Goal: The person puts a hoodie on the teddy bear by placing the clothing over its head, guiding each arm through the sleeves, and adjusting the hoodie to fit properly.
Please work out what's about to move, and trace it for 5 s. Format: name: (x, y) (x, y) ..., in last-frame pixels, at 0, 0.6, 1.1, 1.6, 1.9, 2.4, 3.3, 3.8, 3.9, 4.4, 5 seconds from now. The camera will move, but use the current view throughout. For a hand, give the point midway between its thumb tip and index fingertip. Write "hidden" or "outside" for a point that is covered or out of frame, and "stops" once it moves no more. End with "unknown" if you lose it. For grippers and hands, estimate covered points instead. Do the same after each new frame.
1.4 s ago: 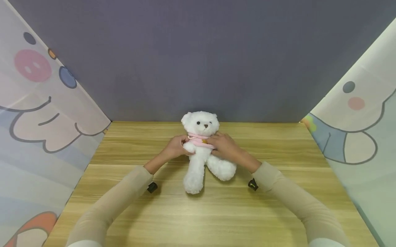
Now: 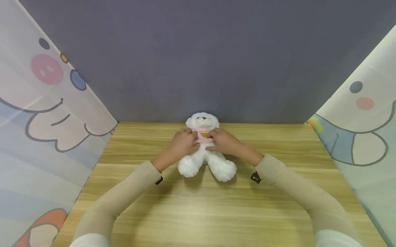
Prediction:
white teddy bear: (204, 145) (201, 146) (198, 148) (199, 151) (200, 154) (200, 158) (206, 148) (208, 149) (206, 149) (205, 150) (199, 149)
small pink hoodie: (203, 136) (200, 139) (196, 141) (197, 144) (198, 145) (203, 148) (213, 138) (211, 138) (209, 139) (210, 137) (208, 140)
left hand: (197, 145) (192, 147) (193, 151) (191, 137) (192, 139) (201, 148) (214, 141) (214, 146) (211, 147) (208, 148) (204, 135)
right hand: (207, 146) (207, 144) (205, 145) (207, 149) (211, 151) (214, 147) (217, 137) (222, 139) (220, 139) (217, 137) (209, 141)

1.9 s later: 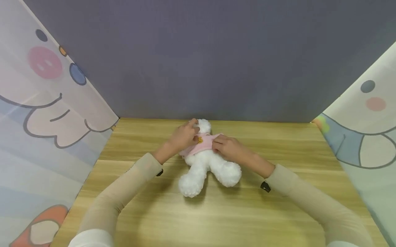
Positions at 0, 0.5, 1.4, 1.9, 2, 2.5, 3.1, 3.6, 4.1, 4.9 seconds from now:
white teddy bear: (202, 152) (202, 157) (209, 146) (210, 148) (209, 148) (207, 149) (202, 147) stops
small pink hoodie: (201, 144) (205, 147) (216, 137) (214, 137) (212, 137) (213, 136) (211, 139) stops
left hand: (195, 137) (204, 147) (217, 140) (217, 145) (214, 146) (211, 147) (207, 134) (207, 138) (205, 142) (208, 145)
right hand: (214, 151) (217, 146) (220, 135) (225, 138) (223, 138) (220, 135) (212, 140) (221, 131) stops

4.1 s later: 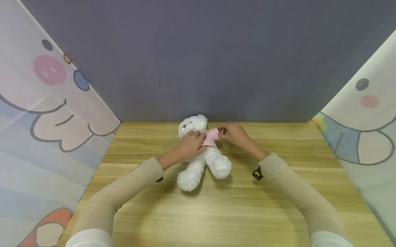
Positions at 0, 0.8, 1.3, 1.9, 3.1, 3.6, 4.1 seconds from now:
left hand: (205, 143) (208, 146) (203, 148) (207, 147) (216, 141) (201, 155) (195, 155)
right hand: (218, 132) (219, 132) (235, 129) (224, 137) (227, 139) (233, 136) (233, 136)

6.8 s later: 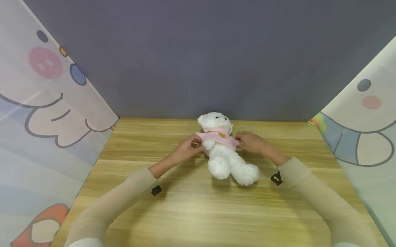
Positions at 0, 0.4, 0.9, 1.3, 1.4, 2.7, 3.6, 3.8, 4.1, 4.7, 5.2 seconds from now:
small pink hoodie: (220, 139) (214, 135) (210, 137) (210, 137) (210, 137) (209, 140) (212, 142) (211, 143) stops
left hand: (202, 146) (209, 142) (207, 148) (210, 150) (209, 150) (209, 153) (205, 143) (201, 146) (194, 146) (190, 144) (194, 144)
right hand: (237, 143) (219, 137) (214, 140) (215, 141) (215, 139) (214, 140) (217, 142) (217, 145) (218, 153) (209, 145) (216, 154)

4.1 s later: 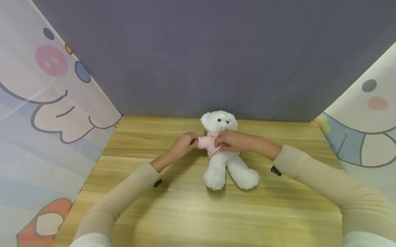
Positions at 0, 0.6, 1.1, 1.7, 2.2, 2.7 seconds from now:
white teddy bear: (223, 148) (222, 146) (220, 148) (216, 150) (215, 153) (217, 151)
left hand: (195, 144) (191, 142) (195, 143) (193, 146) (191, 145) (204, 155)
right hand: (219, 152) (210, 144) (217, 152) (220, 153) (220, 153) (219, 138)

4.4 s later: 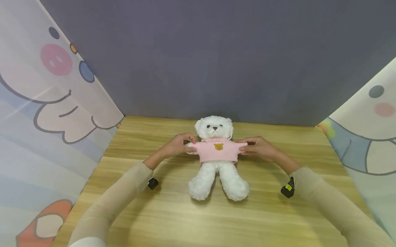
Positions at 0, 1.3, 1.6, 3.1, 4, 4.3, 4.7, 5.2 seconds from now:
white teddy bear: (218, 155) (215, 148) (210, 150) (213, 152) (214, 152) (212, 153) (210, 152) (210, 150)
small pink hoodie: (218, 150) (214, 142) (215, 142) (213, 146) (213, 145) (210, 146) (210, 145) (210, 142)
left hand: (195, 149) (201, 146) (211, 146) unknown
right hand: (241, 149) (240, 143) (234, 140) (228, 136) (223, 149) (221, 155) (223, 155) (221, 147)

